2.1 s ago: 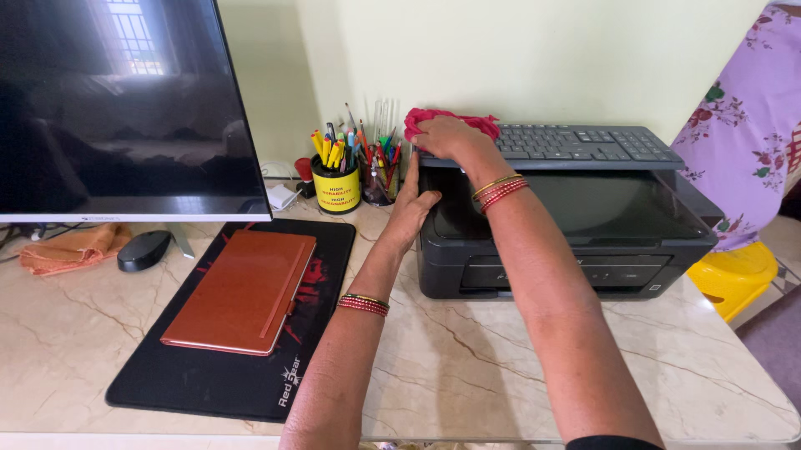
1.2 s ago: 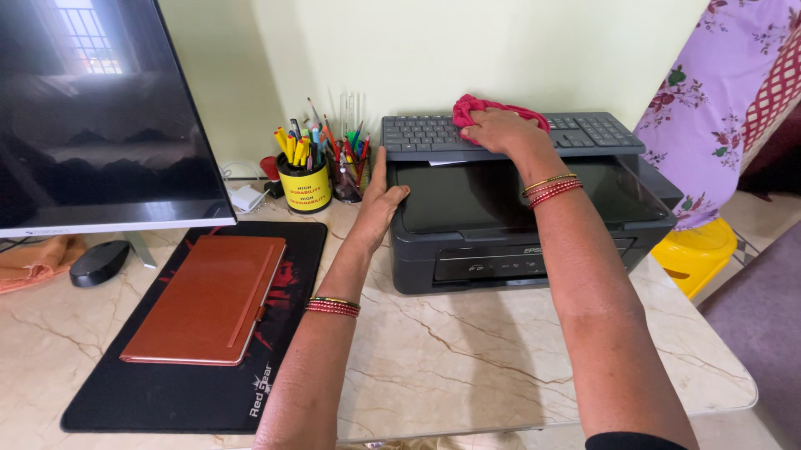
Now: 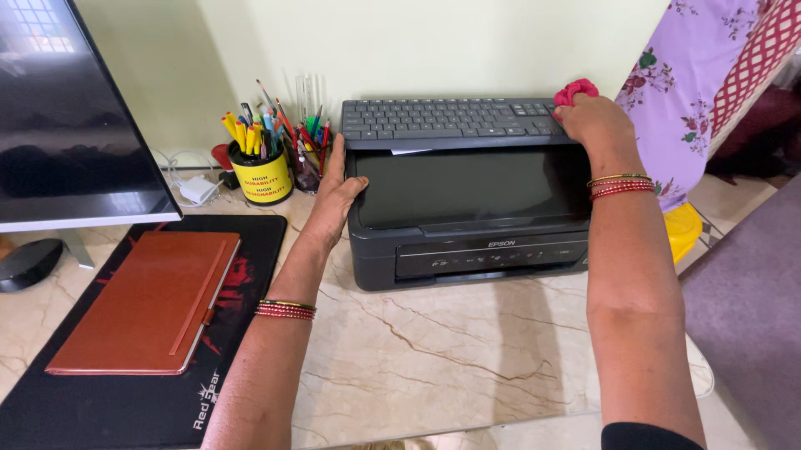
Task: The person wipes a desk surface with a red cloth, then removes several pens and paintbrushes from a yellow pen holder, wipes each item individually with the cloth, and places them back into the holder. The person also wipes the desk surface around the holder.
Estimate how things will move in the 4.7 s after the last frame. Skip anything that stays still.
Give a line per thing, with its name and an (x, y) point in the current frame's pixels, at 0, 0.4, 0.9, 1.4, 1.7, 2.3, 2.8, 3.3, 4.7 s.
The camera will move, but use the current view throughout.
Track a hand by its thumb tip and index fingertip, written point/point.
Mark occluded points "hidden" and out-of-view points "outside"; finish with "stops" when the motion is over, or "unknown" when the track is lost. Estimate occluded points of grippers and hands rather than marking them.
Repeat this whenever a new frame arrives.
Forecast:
red cloth: (576, 95) (580, 108) (365, 160) (478, 211) (639, 214) (635, 294) (546, 344) (369, 357) (327, 422)
left hand: (363, 180)/(341, 136) (363, 179)/(338, 133) (358, 187)/(328, 137) (344, 183)/(334, 162) (338, 189)/(335, 170) (341, 187)/(335, 168) (331, 199)/(326, 183) (360, 350)/(343, 292) (232, 409)/(189, 335)
right hand: (560, 108)/(575, 105) (532, 123)/(545, 121) (379, 187)/(365, 167) (475, 246)/(468, 219) (627, 239)/(628, 219) (592, 315)/(614, 286) (527, 396)/(534, 349) (357, 423)/(354, 367) outside

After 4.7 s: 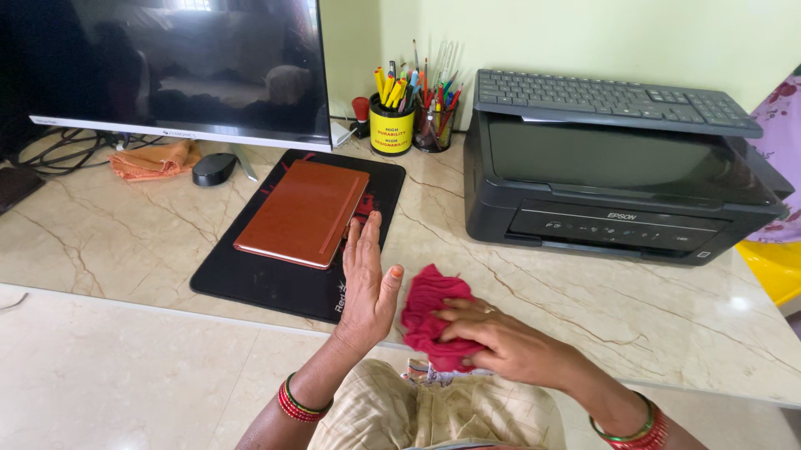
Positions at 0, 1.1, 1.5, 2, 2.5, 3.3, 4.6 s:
red cloth: (438, 315) (419, 280) (420, 270) (419, 290) (433, 239) (433, 203) (454, 285)
left hand: (403, 267)/(371, 216) (423, 282)/(401, 226) (438, 288)/(429, 252) (450, 311)/(442, 261) (458, 249)/(449, 210) (458, 211)/(454, 180) (483, 312)/(476, 262)
right hand: (471, 360)/(447, 341) (407, 338)/(400, 306) (397, 332)/(400, 307) (462, 317)/(466, 288) (488, 314)/(497, 282) stops

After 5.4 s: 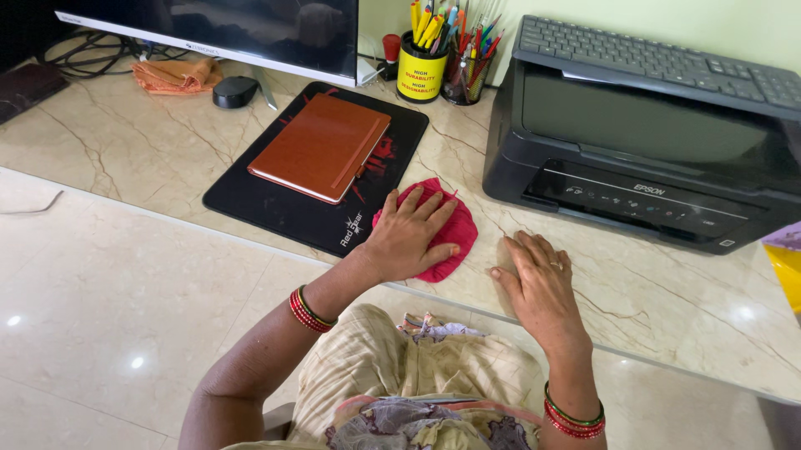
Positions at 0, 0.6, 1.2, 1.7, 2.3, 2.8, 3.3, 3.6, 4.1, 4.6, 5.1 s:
red cloth: (433, 230) (426, 222) (435, 249) (512, 242) (546, 277) (593, 282) (598, 261) (655, 272) (739, 297) (734, 256) (735, 251)
left hand: (457, 251)/(452, 198) (375, 195)/(390, 149) (416, 190)/(419, 171) (457, 274)/(465, 224) (462, 268)/(467, 219) (461, 266)/(465, 219) (561, 326)/(565, 258) (564, 320)/(568, 268) stops
right hand: (494, 270)/(510, 240) (382, 263)/(387, 223) (396, 297)/(393, 264) (468, 268)/(479, 236) (489, 285)/(507, 261) (540, 282)/(559, 263) (557, 268)/(564, 240) (601, 269)/(621, 246) (674, 280)/(701, 262) (701, 266)/(705, 244) (700, 266)/(707, 249)

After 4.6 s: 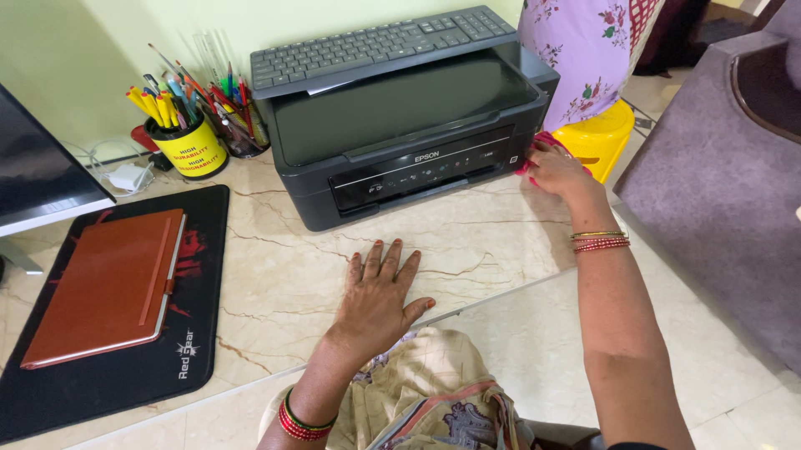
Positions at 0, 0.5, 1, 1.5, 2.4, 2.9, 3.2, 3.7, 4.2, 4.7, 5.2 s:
red cloth: (544, 149) (542, 145) (584, 205) (515, 257) (588, 231) (472, 269) (447, 271) (405, 289) (327, 314) (305, 319) (305, 315)
left hand: (433, 299)/(414, 252) (433, 299)/(415, 253) (434, 302)/(414, 255) (428, 296)/(411, 242) (428, 295)/(411, 243) (432, 295)/(420, 238) (459, 308)/(452, 251) (438, 368)/(413, 299) (342, 376)/(336, 330) (339, 376)/(309, 335) (315, 372)/(304, 340)
right hand: (529, 170)/(522, 151) (528, 170)/(526, 154) (542, 227)/(548, 198) (458, 298)/(474, 253) (546, 248)/(557, 223) (419, 330)/(433, 277) (459, 314)/(447, 284) (435, 334)/(430, 309) (361, 356)/(349, 331) (344, 363)/(327, 341) (337, 363)/(318, 336)

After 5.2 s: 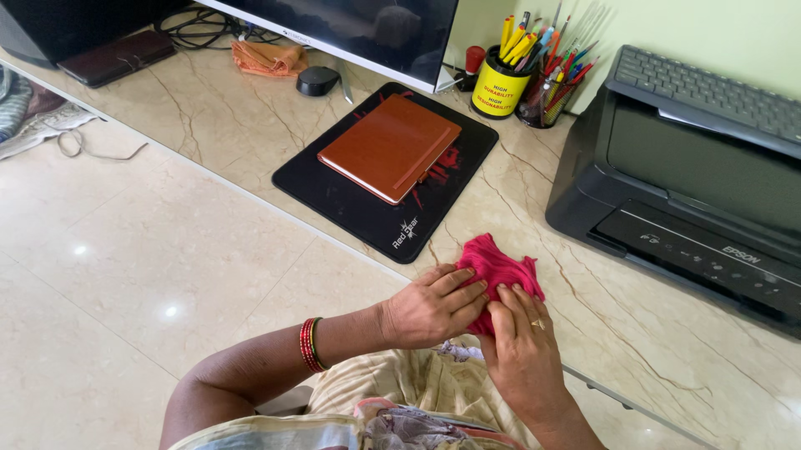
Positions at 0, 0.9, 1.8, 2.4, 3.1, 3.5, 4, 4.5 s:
red cloth: (497, 278) (488, 285) (501, 234) (498, 243) (509, 156) (499, 167) (479, 206) (439, 254)
left hand: (468, 323)/(483, 294) (475, 308)/(488, 266) (522, 296)/(531, 251) (476, 277)/(473, 211) (480, 267)/(474, 204) (478, 269)/(473, 205) (486, 295)/(487, 225) outside/(563, 420)
right hand: (483, 332)/(494, 302) (511, 318)/(529, 278) (517, 313)/(538, 281) (451, 273)/(458, 243) (485, 164)/(498, 145) (484, 184)/(477, 158) (443, 248)/(448, 210) (439, 283)/(414, 256)

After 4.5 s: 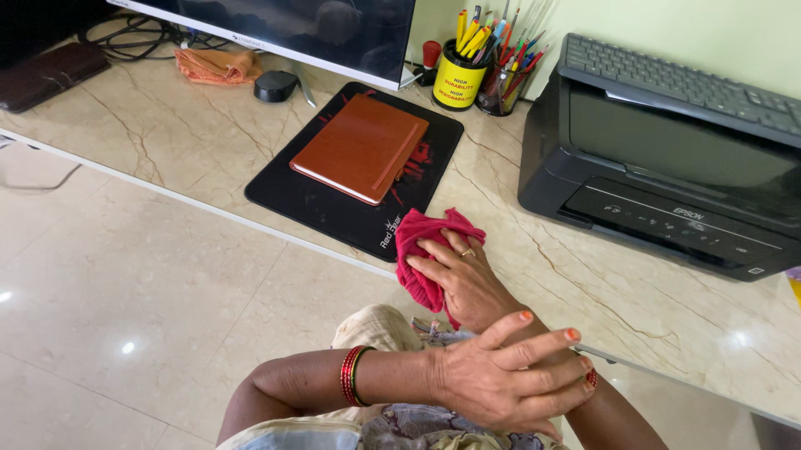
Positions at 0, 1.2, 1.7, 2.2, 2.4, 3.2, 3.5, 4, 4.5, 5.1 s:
red cloth: (436, 251) (504, 296) (553, 282) (660, 295) (709, 310) (768, 308) (763, 341) (538, 291) (517, 261) (488, 241)
left hand: (556, 433)/(585, 385) (509, 284)/(504, 236) (506, 293)/(503, 243) (504, 294)/(505, 245) (506, 296)/(504, 247) (549, 361)/(561, 301) (551, 361)/(564, 302) (558, 352)/(566, 281) (498, 231)/(506, 198) (475, 105)/(445, 48)
right hand: (439, 279)/(412, 257) (501, 352)/(489, 335) (518, 310)/(533, 268) (625, 299)/(649, 277) (672, 306)/(700, 290) (749, 303)/(763, 281) (718, 346)/(747, 321) (527, 337)/(527, 296) (504, 238)/(506, 229) (497, 240)/(499, 225)

